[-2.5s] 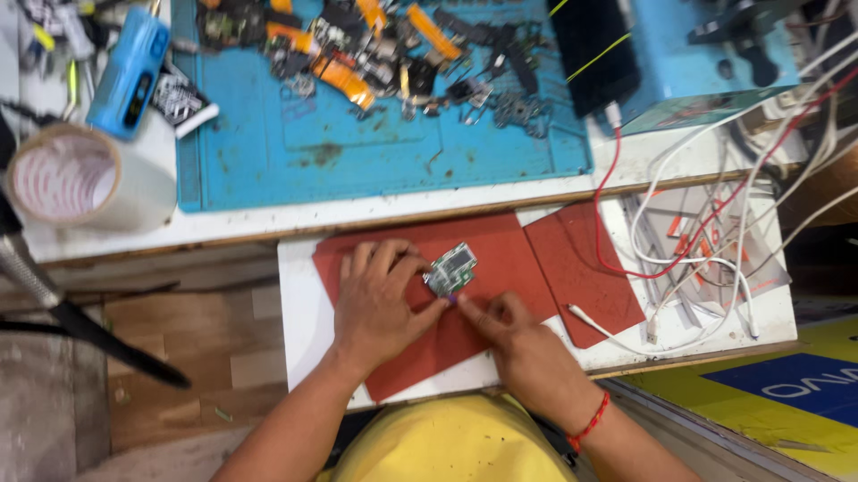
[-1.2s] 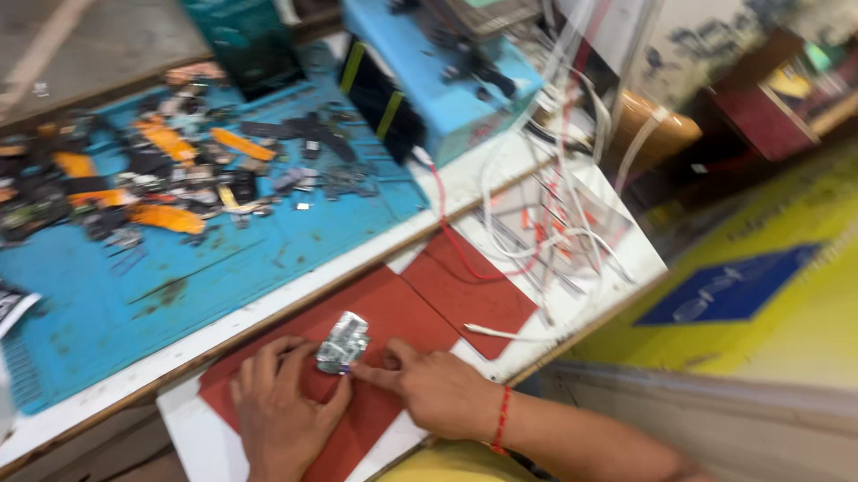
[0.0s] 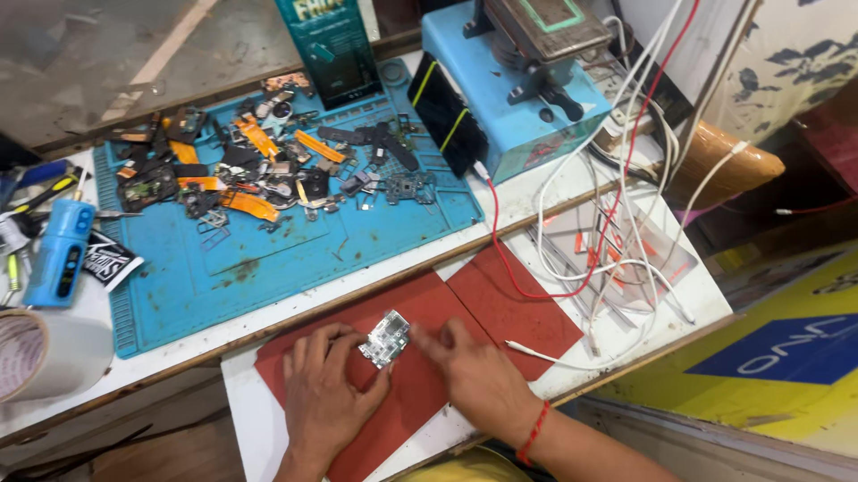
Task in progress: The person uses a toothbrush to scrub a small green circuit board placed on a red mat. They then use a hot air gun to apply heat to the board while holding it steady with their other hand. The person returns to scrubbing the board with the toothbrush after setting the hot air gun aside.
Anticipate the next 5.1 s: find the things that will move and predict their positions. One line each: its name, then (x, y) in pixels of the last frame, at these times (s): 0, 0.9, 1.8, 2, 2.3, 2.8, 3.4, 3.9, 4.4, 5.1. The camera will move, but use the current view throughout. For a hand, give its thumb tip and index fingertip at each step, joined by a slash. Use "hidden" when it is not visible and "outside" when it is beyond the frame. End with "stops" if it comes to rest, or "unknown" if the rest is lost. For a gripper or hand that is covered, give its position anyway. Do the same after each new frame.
purple and teal toothbrush: hidden (396, 343) (390, 361) (375, 339) (369, 348) (397, 320) (400, 345) (410, 333) (399, 319) (376, 339)
right hand: (454, 365)/(418, 325) (444, 368)/(401, 336) (454, 387)/(398, 353) (434, 372)/(392, 340) (425, 376)/(381, 346) (438, 352)/(405, 318) (447, 382)/(400, 343) (452, 363)/(416, 328) (444, 345)/(407, 314) (430, 366)/(388, 335)

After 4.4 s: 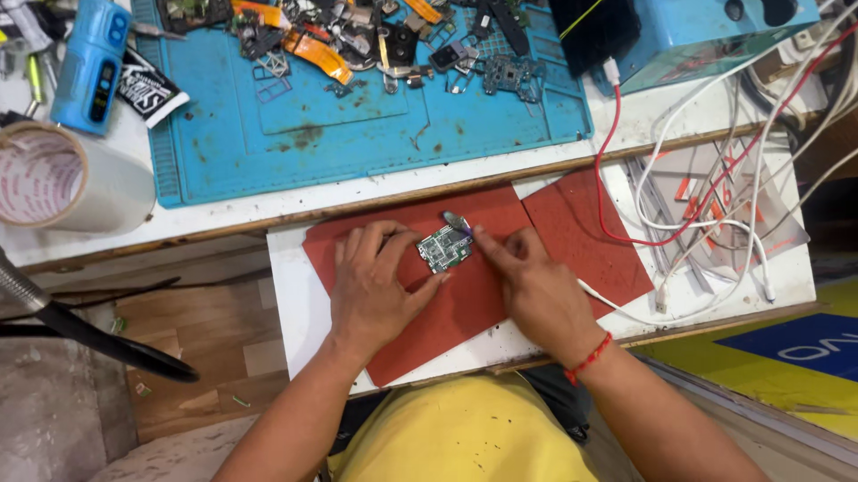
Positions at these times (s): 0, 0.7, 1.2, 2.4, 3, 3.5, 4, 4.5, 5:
purple and teal toothbrush: (468, 232) (440, 246) (467, 244) (462, 252) (456, 258) (451, 264) (450, 269) (447, 274) (458, 270)
right hand: (509, 269)/(478, 229) (489, 287)/(453, 244) (505, 288)/(479, 238) (504, 286)/(469, 248) (518, 295)/(479, 246) (507, 300)/(459, 257) (503, 314)/(453, 266) (507, 323)/(458, 275) (510, 312)/(466, 268)

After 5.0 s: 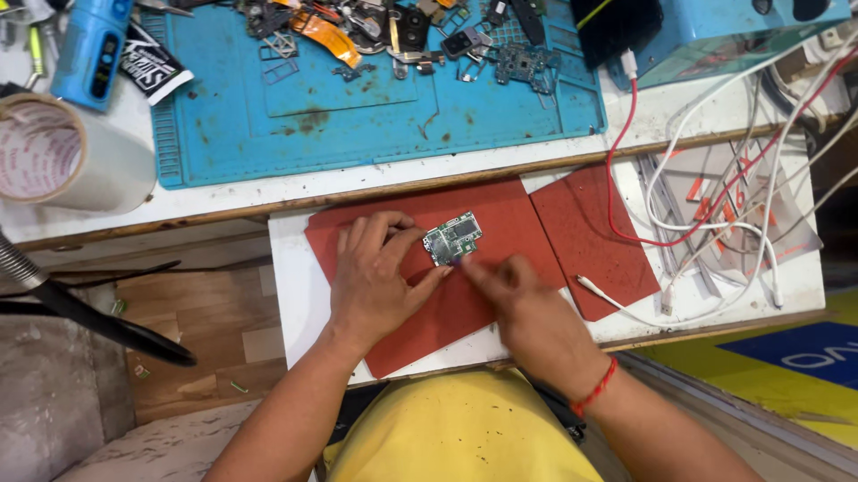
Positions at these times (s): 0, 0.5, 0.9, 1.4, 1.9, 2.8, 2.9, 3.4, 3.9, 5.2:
purple and teal toothbrush: (457, 261) (465, 243) (472, 254) (451, 264) (433, 279) (393, 244) (415, 267) (418, 263) (425, 275) (418, 285)
left hand: (441, 273)/(420, 235) (443, 275)/(422, 239) (443, 270)/(420, 234) (443, 277)/(424, 229) (442, 279)/(458, 297) (371, 296)/(395, 253) (371, 295)/(395, 251) (393, 280)/(413, 252) (414, 293)/(422, 276) (397, 316)/(420, 288)
right hand: (507, 305)/(466, 259) (505, 280)/(470, 236) (521, 307)/(482, 253) (497, 307)/(459, 262) (461, 308)/(471, 262) (471, 260)/(468, 212) (472, 258)/(469, 211) (474, 257)/(466, 216) (475, 260)/(467, 216) (481, 244)/(469, 216)

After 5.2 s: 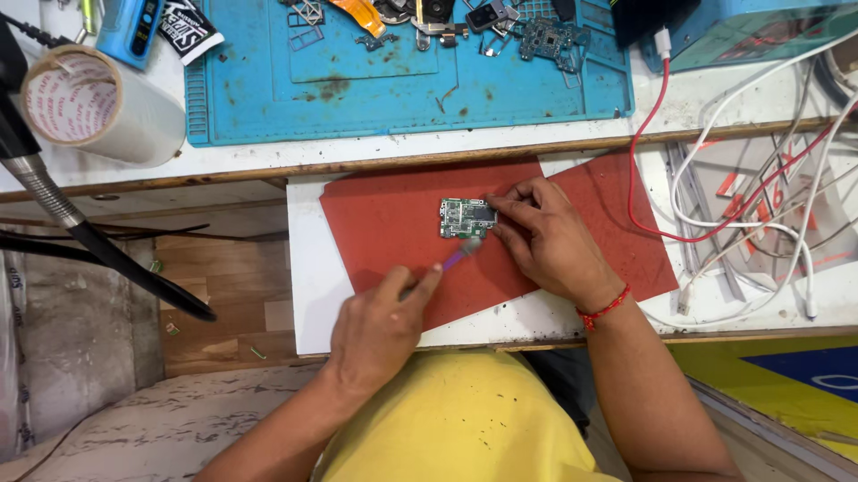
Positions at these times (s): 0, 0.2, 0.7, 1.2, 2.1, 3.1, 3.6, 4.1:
purple and teal toothbrush: (436, 270) (421, 229) (424, 249) (344, 63) (307, 46) stops
black hot air gun with hose: (11, 131) (11, 131) (11, 131) (11, 131) (279, 214) (348, 276) (344, 255) (366, 261)
left hand: (410, 292)/(435, 266) (406, 267)/(428, 237) (403, 268)/(426, 239) (332, 77)/(331, 46) (268, 248)/(230, 214) (360, 254)/(391, 243) (379, 230)/(393, 222) (396, 242)/(404, 227)
right hand: (499, 228)/(489, 199) (500, 230)/(491, 200) (501, 233)/(492, 201) (498, 235)/(489, 205) (469, 239)/(530, 171) (580, 209)/(514, 191) (502, 236)/(493, 200) (501, 237)/(490, 201)

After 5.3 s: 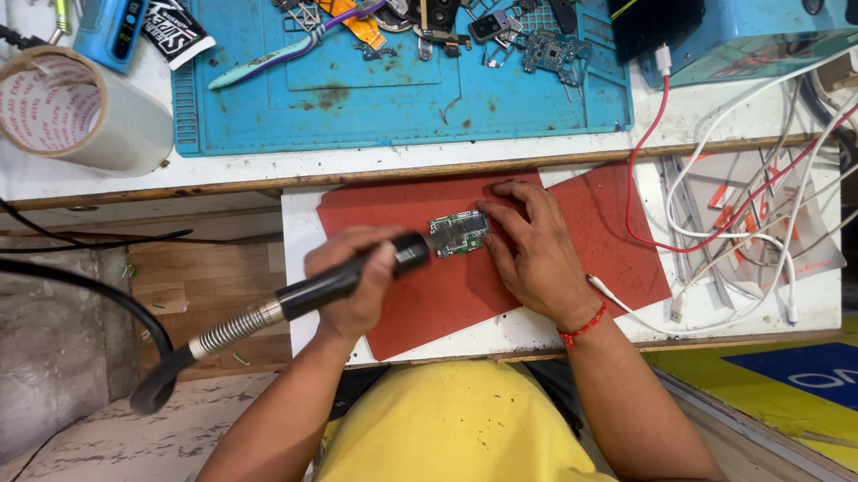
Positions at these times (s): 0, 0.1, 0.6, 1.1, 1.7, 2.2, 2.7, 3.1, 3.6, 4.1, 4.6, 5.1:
left hand: (386, 245)/(391, 229) (377, 240)/(383, 226) (390, 251)/(397, 236) (390, 250)/(397, 233) (386, 255)/(395, 245) (378, 250)/(388, 240) (377, 246)/(385, 235) (392, 253)/(396, 236) (394, 250)/(396, 234) (380, 240)/(384, 221) (384, 249)/(389, 234) (397, 252)/(400, 231)

